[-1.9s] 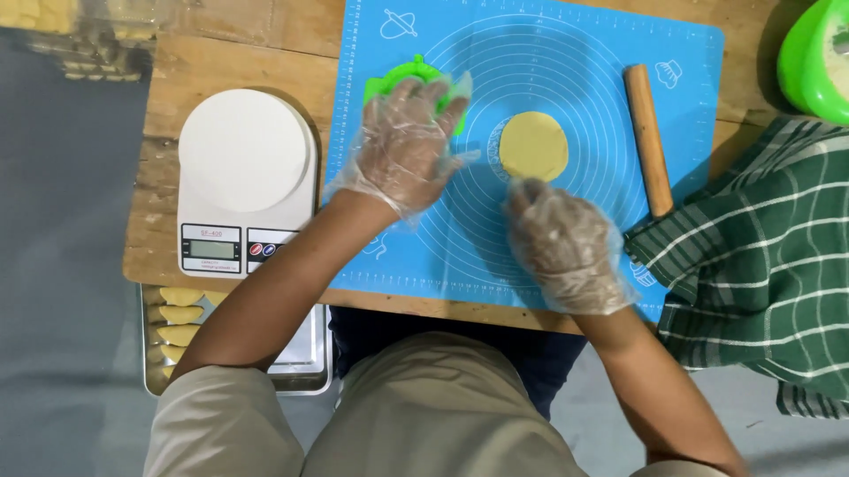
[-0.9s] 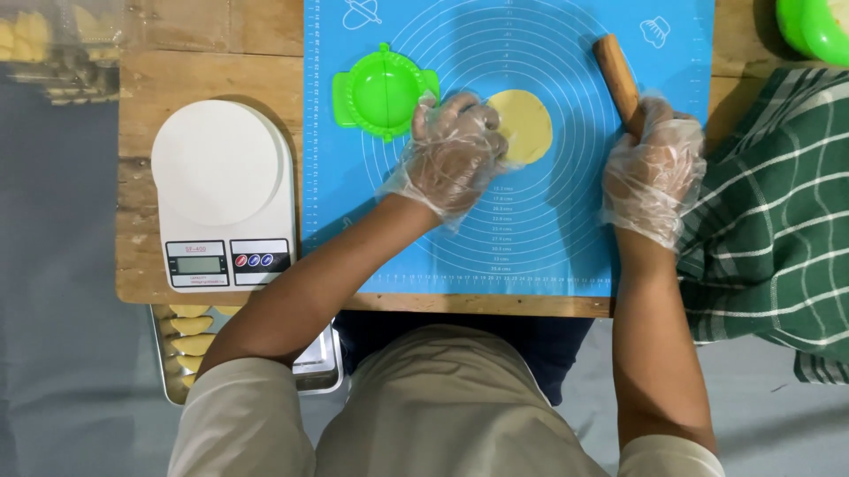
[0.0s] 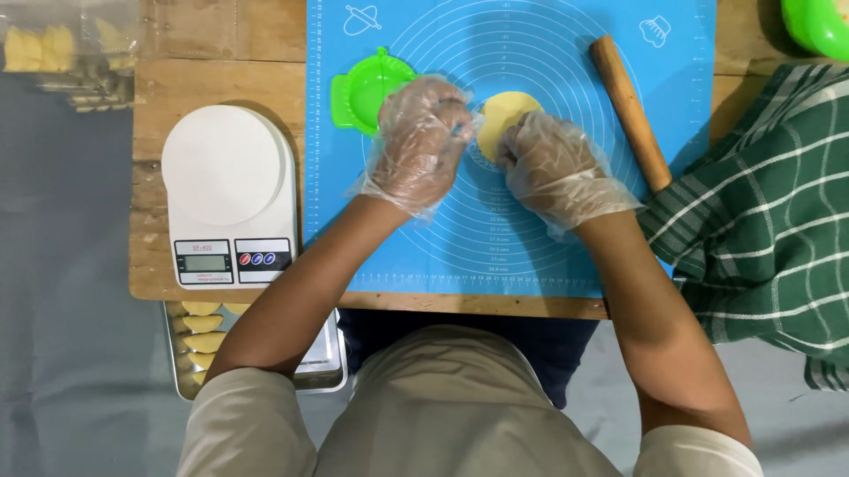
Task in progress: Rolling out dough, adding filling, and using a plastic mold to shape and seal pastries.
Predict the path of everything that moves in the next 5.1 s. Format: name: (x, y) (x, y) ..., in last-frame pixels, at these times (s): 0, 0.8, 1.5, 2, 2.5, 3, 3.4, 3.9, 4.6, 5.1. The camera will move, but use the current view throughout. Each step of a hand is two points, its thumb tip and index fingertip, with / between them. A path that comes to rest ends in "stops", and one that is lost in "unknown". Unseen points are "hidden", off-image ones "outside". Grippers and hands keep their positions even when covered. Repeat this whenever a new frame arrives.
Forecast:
wooden rolling pin: (631, 114) (631, 114) (631, 114) (556, 113) (536, 132) (526, 169) (532, 160) (538, 121) (543, 167) (546, 180)
left hand: (463, 116)/(467, 129) (473, 111)/(489, 126) (477, 112)/(457, 91) (451, 92)/(437, 43) (488, 121)/(498, 73) (453, 167)/(464, 135) (442, 124)/(459, 111) (522, 81)/(511, 17) (478, 156)/(489, 100) (453, 162)/(461, 138)
right hand: (509, 156)/(513, 166) outside (616, 84)/(641, 76) (546, 112)/(541, 102) (565, 128)/(598, 86) (555, 195)/(576, 144) (572, 187)/(587, 155) (571, 109)/(588, 62) (535, 199)/(571, 143) (551, 208)/(570, 163)

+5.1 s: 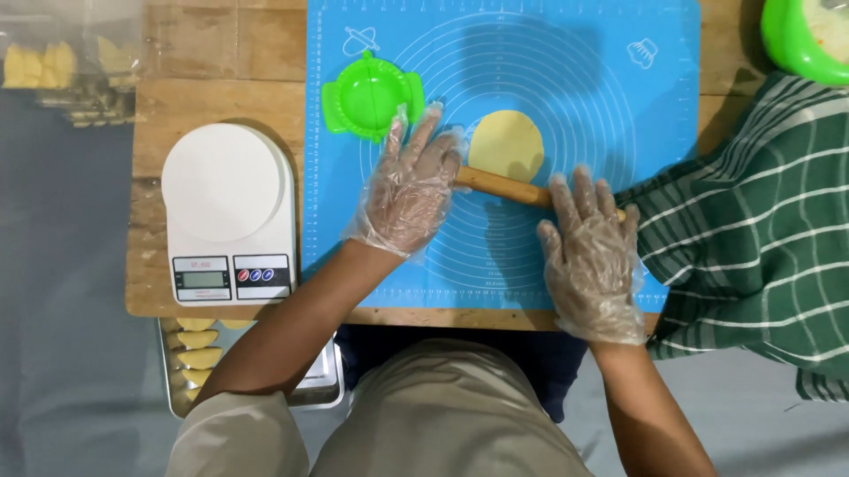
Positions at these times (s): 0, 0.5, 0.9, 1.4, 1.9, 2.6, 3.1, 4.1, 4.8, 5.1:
wooden rolling pin: (537, 196) (536, 146) (538, 115) (539, 128) (540, 147) (542, 188) (526, 174) (501, 103) (501, 123) (503, 119)
green plastic pastry mold: (373, 98) (373, 98) (373, 98) (373, 98) (373, 98) (373, 98) (373, 98) (353, 75) (360, 74) (360, 74)
left hand: (447, 179)/(454, 156) (513, 110)/(502, 43) (515, 63)/(498, 10) (523, 93)/(514, 25) (517, 137)/(520, 76) (462, 191)/(487, 155) (453, 180)/(450, 157) (445, 52)/(422, 1) (465, 100)/(459, 42) (473, 89)/(459, 26)
right hand: (543, 224)/(560, 179) (558, 129)/(602, 83) (568, 60)/(599, 13) (573, 94)/(599, 40) (571, 134)/(594, 86) (555, 219)/(593, 169) (572, 182)/(577, 143) (527, 41)/outside (537, 76)/(569, 27) (538, 67)/(572, 20)

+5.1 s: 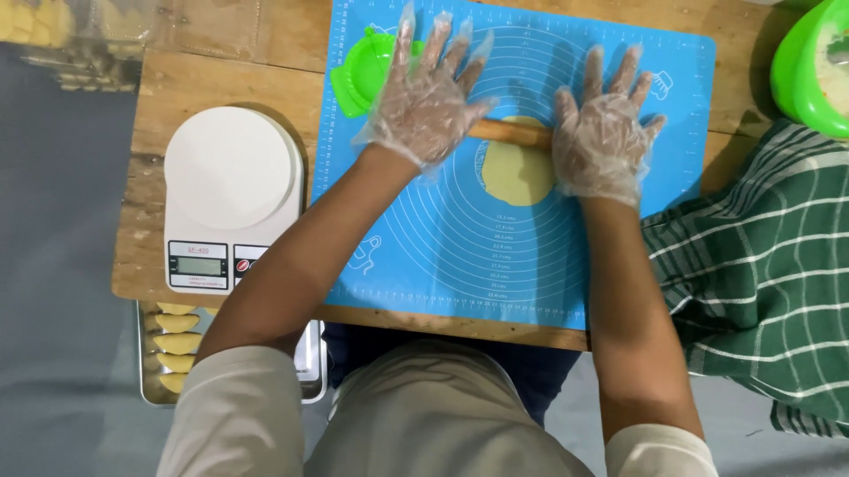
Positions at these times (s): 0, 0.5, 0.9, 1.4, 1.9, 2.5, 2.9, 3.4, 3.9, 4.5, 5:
wooden rolling pin: (524, 135) (522, 154) (530, 186) (526, 215) (572, 253) (722, 180) (662, 140) (649, 123) (554, 75) (566, 81) (528, 177)
flat yellow dough round: (520, 160) (520, 160) (520, 160) (520, 160) (520, 167) (516, 164) (528, 167) (536, 180) (513, 176) stops
left hand: (499, 102)/(491, 37) (489, 151)/(498, 96) (465, 184)/(482, 146) (452, 214)/(468, 183) (539, 128)/(525, 118) (534, 119)/(536, 120) (535, 141)/(531, 150) (529, 145)/(532, 144) (482, 155)/(484, 157) (490, 185)/(485, 159) (475, 138)/(472, 80)
right hand: (566, 88)/(603, 46) (545, 144)/(578, 100) (529, 210)/(567, 157) (526, 252)/(544, 209) (619, 304)/(624, 274) (633, 243)/(636, 249) (586, 201)/(598, 179) (568, 178)/(589, 168) (552, 156)/(551, 146) (566, 140)/(582, 132) (547, 206)/(561, 177)

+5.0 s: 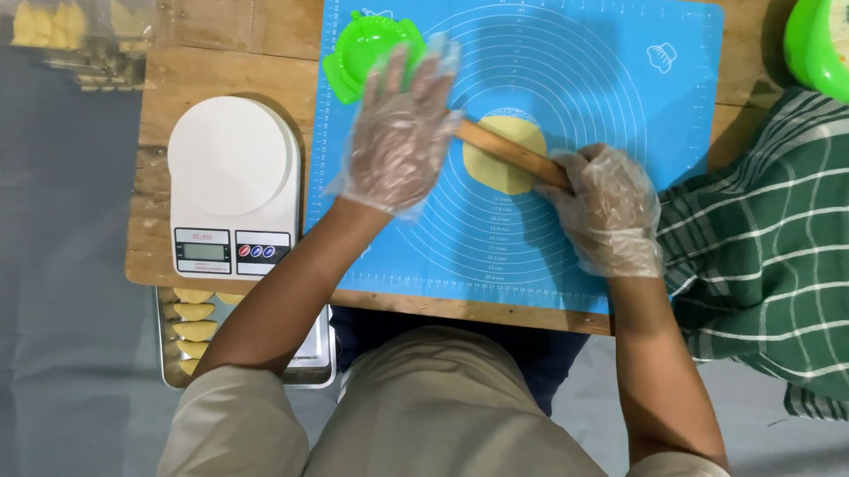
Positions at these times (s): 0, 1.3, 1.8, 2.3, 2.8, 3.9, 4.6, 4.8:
wooden rolling pin: (520, 156) (527, 205) (527, 161) (510, 196) (519, 207) (531, 181) (509, 184) (508, 166)
left hand: (464, 118)/(459, 59) (447, 195)/(462, 164) (494, 117)/(499, 72) (449, 167)/(470, 124) (445, 180)/(448, 155) (489, 191)/(505, 147) (464, 185)/(445, 151) (471, 136)/(447, 77)
right hand: (541, 186)/(555, 156) (518, 249)/(548, 196) (562, 155)/(591, 114) (516, 235)/(548, 180) (536, 233)/(558, 185) (552, 185)/(581, 131) (546, 186)/(560, 144) (544, 145)/(557, 96)

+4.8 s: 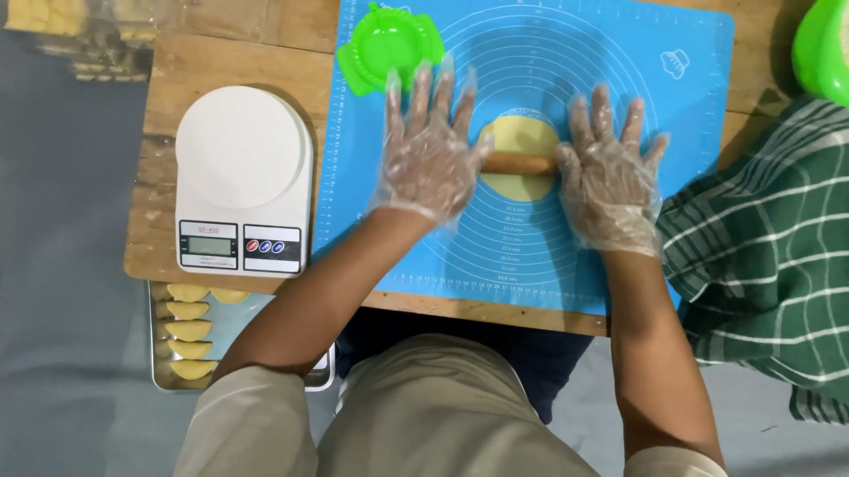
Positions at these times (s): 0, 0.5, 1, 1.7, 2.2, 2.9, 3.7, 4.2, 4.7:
wooden rolling pin: (528, 164) (531, 136) (545, 127) (537, 137) (529, 147) (524, 188) (525, 192) (528, 167) (527, 198)
left hand: (494, 133)/(471, 72) (497, 57)/(494, 6) (499, 90)/(548, 15) (538, 65)/outside (513, 95)/(518, 38) (471, 169)/(474, 115) (453, 178)/(461, 154) (487, 133)/(484, 79) (446, 178)/(456, 150)
right hand: (564, 144)/(578, 96) (567, 104)/(595, 68) (586, 92)/(619, 55) (572, 116)/(609, 70) (550, 146)/(592, 99) (517, 224)/(549, 162) (558, 207)/(580, 157) (559, 155)/(604, 109) (533, 228)/(570, 174)

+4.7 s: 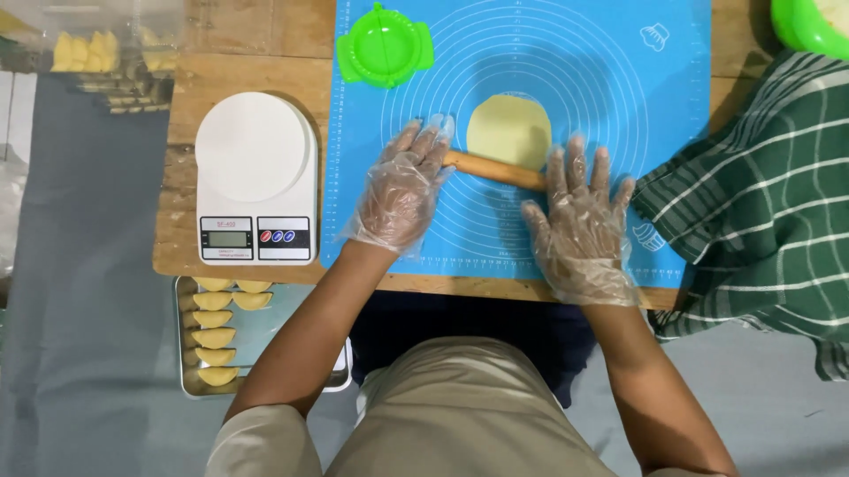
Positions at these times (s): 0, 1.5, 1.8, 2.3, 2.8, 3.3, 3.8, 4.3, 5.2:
wooden rolling pin: (520, 176) (540, 82) (542, 81) (533, 104) (535, 111) (542, 140) (548, 165) (546, 184) (539, 163)
left hand: (443, 166)/(449, 137) (506, 70)/(498, 54) (481, 84)/(486, 60) (516, 97)/(508, 35) (526, 107)/(516, 52) (512, 149)/(523, 108) (493, 157)/(501, 121) (479, 179)/(490, 152) (496, 155)/(504, 98)
right hand: (527, 203)/(559, 149) (583, 32)/outside (582, 45)/(608, 3) (560, 40)/(590, 0) (551, 66)/(564, 18) (563, 113)/(581, 68) (549, 175)/(591, 124) (541, 208)/(579, 160) (558, 177)/(590, 128)

